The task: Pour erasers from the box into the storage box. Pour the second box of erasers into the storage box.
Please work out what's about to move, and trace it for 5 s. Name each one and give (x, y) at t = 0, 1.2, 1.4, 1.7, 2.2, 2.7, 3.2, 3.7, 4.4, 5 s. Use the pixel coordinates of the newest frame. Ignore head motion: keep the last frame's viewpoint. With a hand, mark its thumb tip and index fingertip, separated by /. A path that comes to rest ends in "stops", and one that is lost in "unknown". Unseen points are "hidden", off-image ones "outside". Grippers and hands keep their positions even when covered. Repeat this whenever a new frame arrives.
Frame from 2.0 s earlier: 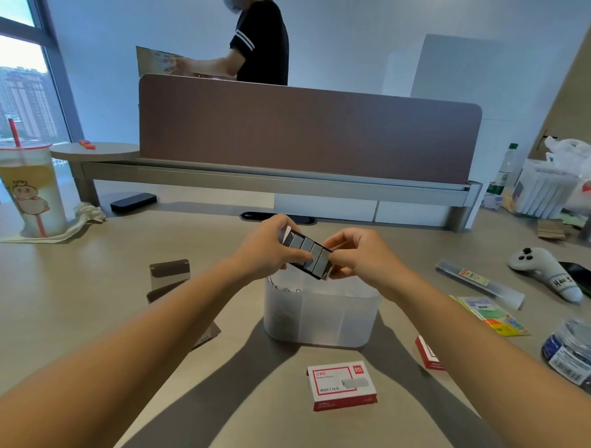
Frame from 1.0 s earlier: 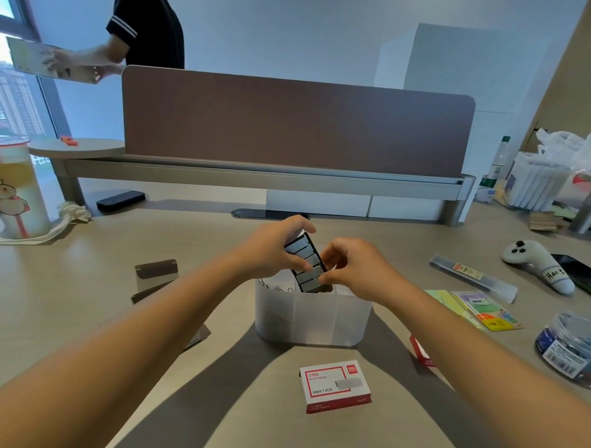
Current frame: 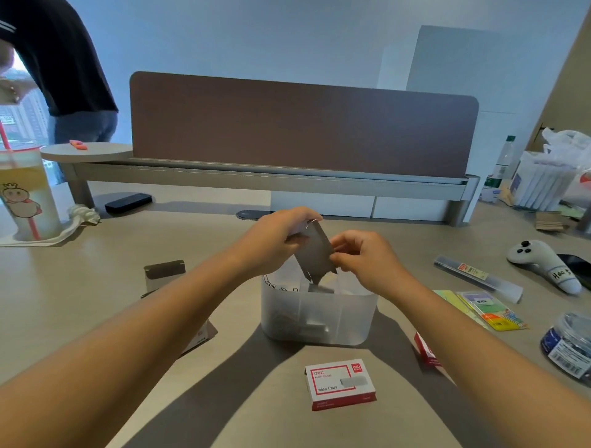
cardboard inner tray of small box: (314, 251) (270, 371) (242, 364) (173, 363) (154, 328) (143, 332) stops
red and white box sleeve: (340, 384) (334, 381) (319, 377) (237, 373) (199, 327) (214, 334) stops
red and white box sleeve: (426, 351) (426, 351) (426, 351) (426, 351) (426, 351) (426, 351) (440, 352) (433, 361) (346, 383) (336, 369)
left hand: (306, 231)/(320, 212) (272, 373)/(254, 344) (242, 373)/(217, 343) (173, 374)/(135, 369) (162, 335)/(139, 325) (223, 367)/(220, 318) (349, 420)/(345, 364) outside/(344, 364) (354, 408)/(350, 354) (332, 390)/(328, 352)
right hand: (328, 250)/(320, 245) (341, 374)/(338, 364) (327, 383)/(317, 360) (243, 392)/(236, 346) (189, 356)/(201, 308) (274, 395)/(272, 350) (439, 368)/(433, 344) (436, 373)/(437, 337) (351, 401)/(366, 361) (352, 378)/(360, 370)

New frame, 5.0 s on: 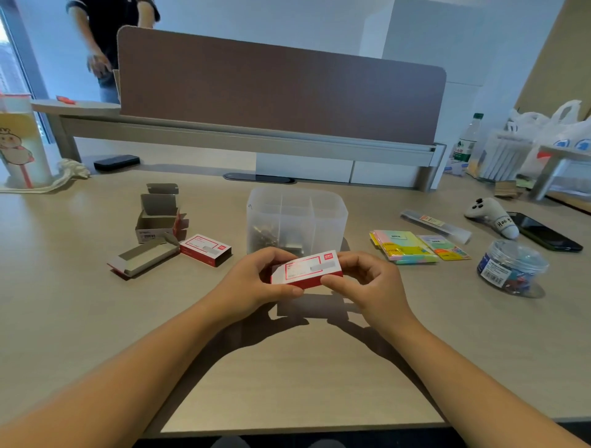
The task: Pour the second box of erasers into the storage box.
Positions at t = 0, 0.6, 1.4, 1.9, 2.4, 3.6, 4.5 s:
red and white box sleeve: (307, 270) (315, 283) (332, 287) stops
cardboard inner tray of small box: hidden (277, 278) (281, 276) (285, 240) (290, 191) (287, 194) (292, 188)
left hand: (304, 283)/(301, 254) (294, 290)/(295, 251) (277, 278)/(279, 254) (280, 217)/(286, 209) (287, 184)/(278, 172) (287, 182)/(290, 160) (291, 176)/(297, 156)
right hand: (320, 272)/(325, 261) (306, 291)/(306, 255) (317, 263)/(321, 238) (293, 231)/(300, 230) (296, 184)/(303, 184) (297, 201)/(293, 196) (305, 193)/(297, 193)

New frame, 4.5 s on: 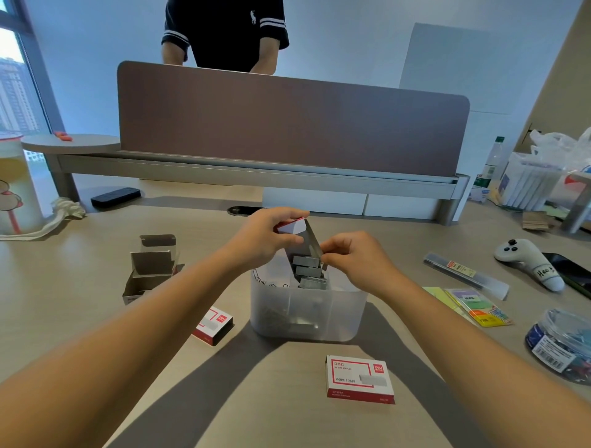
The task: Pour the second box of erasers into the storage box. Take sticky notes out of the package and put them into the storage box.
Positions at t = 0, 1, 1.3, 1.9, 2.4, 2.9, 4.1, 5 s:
red and white box sleeve: (359, 379) (359, 379) (359, 379) (359, 379) (349, 376) (215, 351) (199, 323) (199, 323)
cardboard inner tray of small box: (304, 246) (304, 236) (297, 232) (299, 282) (238, 378) (136, 362) (127, 340) (127, 340)
sticky note package with yellow header: (434, 316) (434, 316) (434, 316) (434, 316) (434, 316) (434, 316) (430, 315) (417, 316)
left hand: (302, 233)/(309, 207) (299, 222)/(306, 192) (291, 222)/(292, 191) (295, 289)/(290, 257) (234, 372)/(218, 339) (136, 366)/(113, 330) (361, 398)/(349, 354) (363, 365)/(352, 317)
right hand: (319, 251)/(309, 250) (327, 230)/(315, 225) (317, 221)/(307, 218) (323, 252)/(314, 246) (350, 389)/(344, 360) (211, 361)/(222, 337) (424, 344)/(424, 310) (440, 305)/(435, 300)

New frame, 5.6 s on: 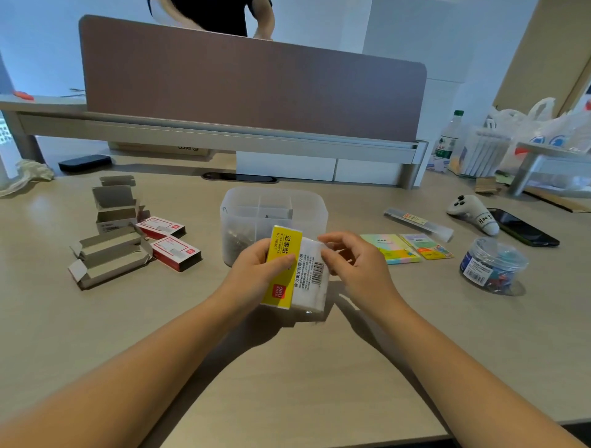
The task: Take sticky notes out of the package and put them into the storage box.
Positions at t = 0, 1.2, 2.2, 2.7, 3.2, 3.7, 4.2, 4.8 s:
sticky note package with yellow header: (296, 272) (286, 266) (270, 234) (258, 209) (233, 171) (212, 170) (218, 174) (222, 172)
small pink sticky note pad: hidden hidden hidden hidden (282, 161) (282, 178) (272, 199) (271, 202)
left hand: (292, 247)/(300, 244) (278, 239)/(284, 238) (258, 216)/(270, 208) (250, 189)/(258, 183) (222, 152)/(228, 151) (200, 154)/(205, 152) (209, 160)/(212, 158) (215, 158)/(218, 157)
right hand: (319, 243)/(312, 236) (314, 254)/(327, 243) (301, 217)/(295, 217) (287, 191)/(285, 199) (299, 161)/(293, 167) (290, 155)/(293, 164) (266, 192)/(269, 191) (266, 164)/(267, 164)

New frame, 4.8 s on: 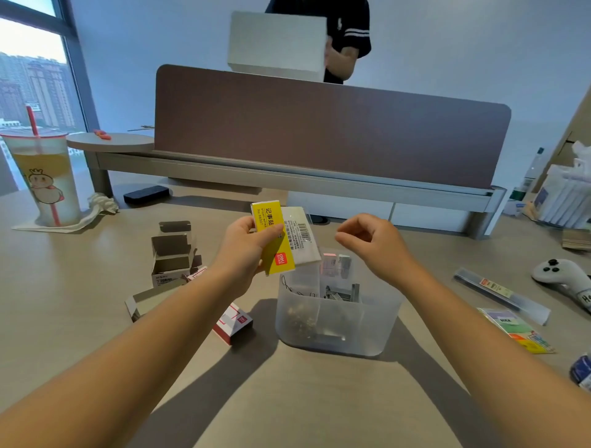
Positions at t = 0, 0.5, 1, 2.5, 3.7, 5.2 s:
sticky note package with yellow header: (285, 238) (298, 240) (299, 235) (268, 232) (217, 342) (202, 333)
small pale green sticky note pad: hidden hidden hidden (344, 252) (346, 269) (346, 269)
left hand: (277, 221)/(280, 217) (287, 224)/(290, 218) (291, 218)/(296, 209) (258, 218)/(262, 215) (210, 321)/(194, 295) (456, 418)/(442, 367)
right hand: (332, 228)/(332, 226) (345, 240)/(351, 227) (327, 241)/(324, 249) (344, 228)/(348, 232) (297, 409)/(290, 361) (493, 363)/(496, 331)

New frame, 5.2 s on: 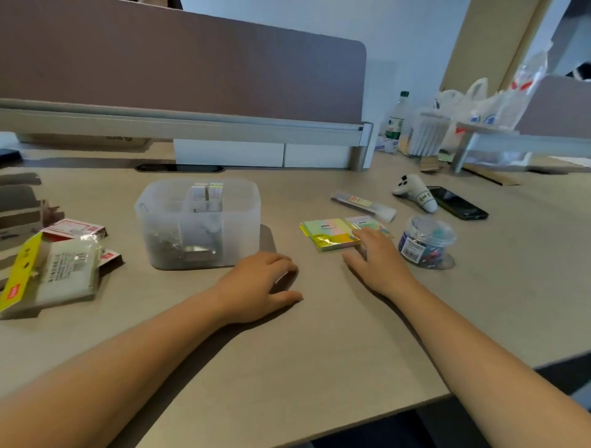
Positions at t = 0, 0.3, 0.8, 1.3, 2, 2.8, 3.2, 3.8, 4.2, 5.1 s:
sticky note package with yellow header: (330, 234) (330, 242) (326, 248) (293, 258) (228, 262) (186, 254) (184, 248) (184, 248) (181, 245) (134, 208)
left hand: (308, 290)/(304, 260) (310, 294)/(303, 263) (297, 279)/(290, 238) (278, 248)/(277, 246) (223, 239)/(225, 227) (179, 230)/(176, 217) (170, 223)/(168, 213) (165, 227)/(170, 209) (163, 225)/(168, 208) (112, 183)/(111, 177)
right hand: (343, 249)/(349, 228) (329, 257)/(341, 244) (331, 238)/(333, 222) (316, 228)/(313, 235) (250, 233)/(242, 231) (207, 233)/(210, 235) (224, 233)/(224, 228) (205, 226)/(198, 237) (197, 213)/(194, 224) (216, 154)/(210, 165)

